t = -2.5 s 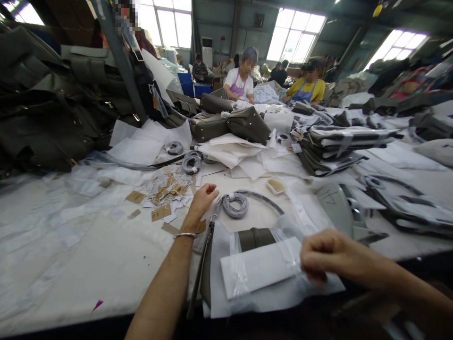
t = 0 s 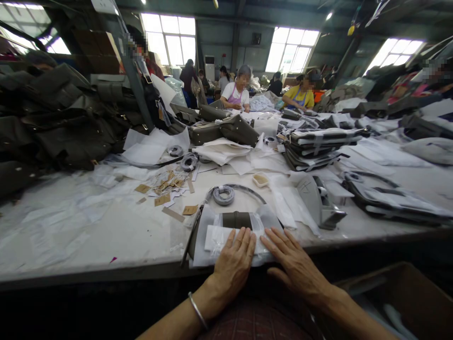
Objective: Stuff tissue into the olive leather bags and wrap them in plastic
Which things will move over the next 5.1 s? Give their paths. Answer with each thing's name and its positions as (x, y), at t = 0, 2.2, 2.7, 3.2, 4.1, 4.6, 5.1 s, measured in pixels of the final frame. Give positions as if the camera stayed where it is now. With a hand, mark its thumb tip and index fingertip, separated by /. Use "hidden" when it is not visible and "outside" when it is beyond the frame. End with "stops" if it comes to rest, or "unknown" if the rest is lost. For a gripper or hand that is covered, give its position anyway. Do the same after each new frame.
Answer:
foam-wrapped olive bag: (235, 234) (319, 137) stops
olive leather bag with gold clasp: (239, 131) (239, 131) (236, 134) (241, 116) (228, 179) (226, 228) (224, 212)
left hand: (250, 254)/(257, 237) (228, 202)/(233, 195) unknown
right hand: (272, 264)/(261, 239) (293, 135)/(303, 124) (239, 134)/(238, 127) (241, 106)/(244, 107) (253, 166)/(256, 166) (256, 263)/(261, 270) (237, 224)/(235, 228)

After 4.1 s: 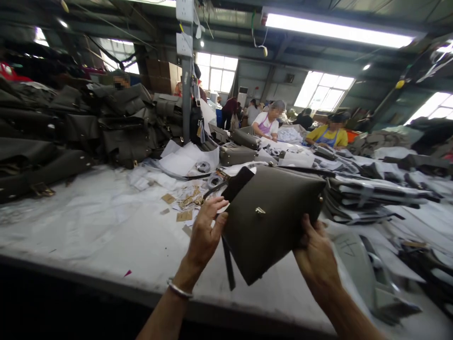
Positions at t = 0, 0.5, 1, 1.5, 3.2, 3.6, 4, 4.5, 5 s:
olive leather bag with gold clasp: (269, 217) (256, 275) (252, 251) (252, 241) hidden hidden hidden hidden hidden
thin white foam sheet: hidden hidden hidden hidden (255, 170) (251, 174) (260, 170) (259, 172) (252, 149)
left hand: (226, 214)/(228, 204) (248, 322)/(250, 285) (239, 271)/(240, 270) (249, 254)/(251, 253) (255, 173)/(254, 167) (251, 184)/(249, 179) (250, 167)/(249, 166) (251, 174)/(249, 169) (239, 150)/(239, 149)
right hand: (303, 212)/(303, 210) outside (268, 273)/(265, 277) (282, 262)/(265, 253) unknown

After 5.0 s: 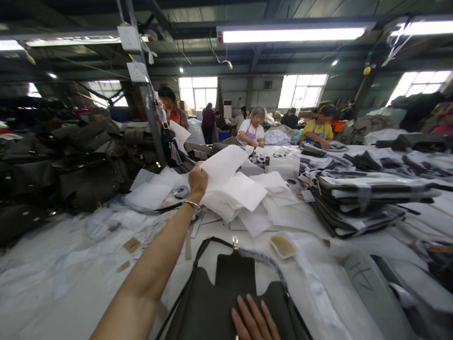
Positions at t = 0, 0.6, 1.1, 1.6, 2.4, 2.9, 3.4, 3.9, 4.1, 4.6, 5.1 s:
olive leather bag with gold clasp: hidden (243, 336) outside outside outside outside outside outside outside outside outside
thin white foam sheet: (223, 167) (248, 328) (238, 316) (237, 320) (238, 320) (238, 318) (240, 334) outside outside outside outside
left hand: (206, 171)/(209, 169) outside outside outside outside (230, 338)/outside (234, 313)/(232, 287) (232, 298)/(225, 296) (231, 295)/(225, 294) (228, 296)/(224, 292) (229, 329)/(236, 333)

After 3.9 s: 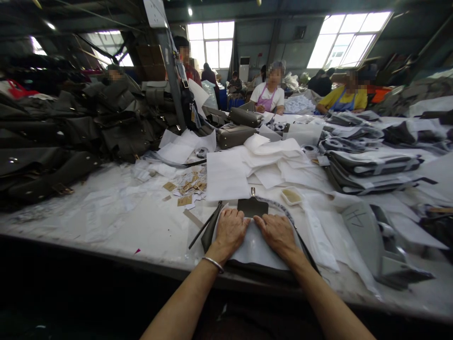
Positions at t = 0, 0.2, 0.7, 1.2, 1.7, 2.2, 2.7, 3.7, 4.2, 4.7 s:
olive leather bag with gold clasp: (253, 243) (254, 242) (253, 246) (254, 246) (252, 244) (251, 247) (251, 244) (249, 234) stops
thin white foam sheet: (253, 244) (254, 243) (255, 244) (253, 254) (252, 254) (253, 254) (248, 244) (233, 231) (235, 231) (237, 232)
left hand: (248, 219)/(243, 219) (248, 217)/(243, 218) (245, 219)/(242, 216) (246, 233)/(252, 235) (247, 239)/(257, 236) (247, 254)/(255, 247) (243, 252)/(247, 228) unknown
right hand: (256, 218)/(264, 225) (258, 215)/(265, 211) (266, 213)/(260, 221) (256, 223)/(262, 227) (252, 243)/(249, 226) (250, 244)/(247, 225) (251, 247)/(248, 245) (253, 253)/(246, 248) unknown

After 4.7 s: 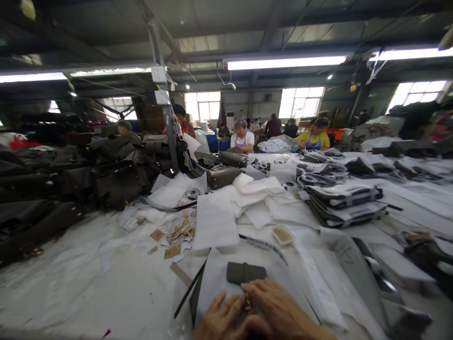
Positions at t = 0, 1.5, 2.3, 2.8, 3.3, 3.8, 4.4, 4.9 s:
thin white foam sheet: (230, 286) (231, 279) (239, 285) (238, 286) (238, 283) (235, 278) (229, 283) (225, 289)
long white foam strip: hidden hidden hidden hidden hidden (270, 319) (243, 322) (189, 328)
left hand: (243, 327)/(253, 313) (249, 317)/(259, 305) (251, 315)/(259, 305) (251, 317)/(260, 306) (250, 313)/(257, 308) (251, 310)/(254, 303) (253, 320)/(260, 303) (250, 302)/(257, 302)
right hand: (252, 327)/(242, 295) (274, 309)/(267, 298) unknown

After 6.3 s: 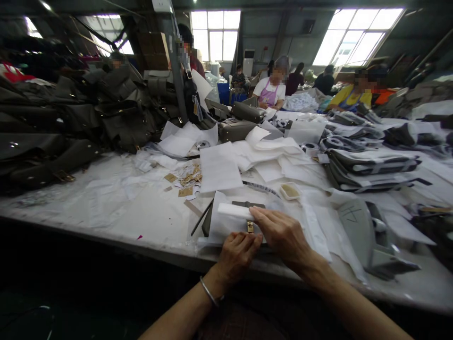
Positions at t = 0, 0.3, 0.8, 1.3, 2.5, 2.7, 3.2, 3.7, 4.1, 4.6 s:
olive leather bag with gold clasp: (246, 223) (248, 223) (249, 224) (249, 223) (245, 217) (241, 218) stops
thin white foam sheet: (228, 224) (225, 209) (227, 205) (227, 205) (229, 196) (224, 196) stops
long white foam strip: (211, 243) (210, 243) (210, 245) (209, 244) (207, 234) (203, 237) (259, 243) (255, 239) (250, 238) (252, 235)
rectangular white foam pad: (246, 212) (251, 224) (251, 226) (251, 225) (244, 214) (240, 216) (236, 218) (236, 216) stops
left hand: (256, 247)/(261, 239) (252, 254)/(260, 242) (249, 255)/(255, 247) (249, 242)/(255, 233) (244, 232)/(254, 221) (243, 234)/(254, 225) (237, 236)/(249, 225) (238, 234)/(249, 222) (236, 232)/(248, 220) (235, 231)/(247, 218)
right hand: (260, 225)/(248, 214) (258, 234)/(245, 224) (248, 234)/(246, 235) (266, 248)/(254, 232) (260, 232)/(249, 218) (257, 236)/(247, 218) (286, 197)/(284, 192) (325, 219)/(321, 219) (329, 226)/(328, 222) (330, 223)/(332, 227)

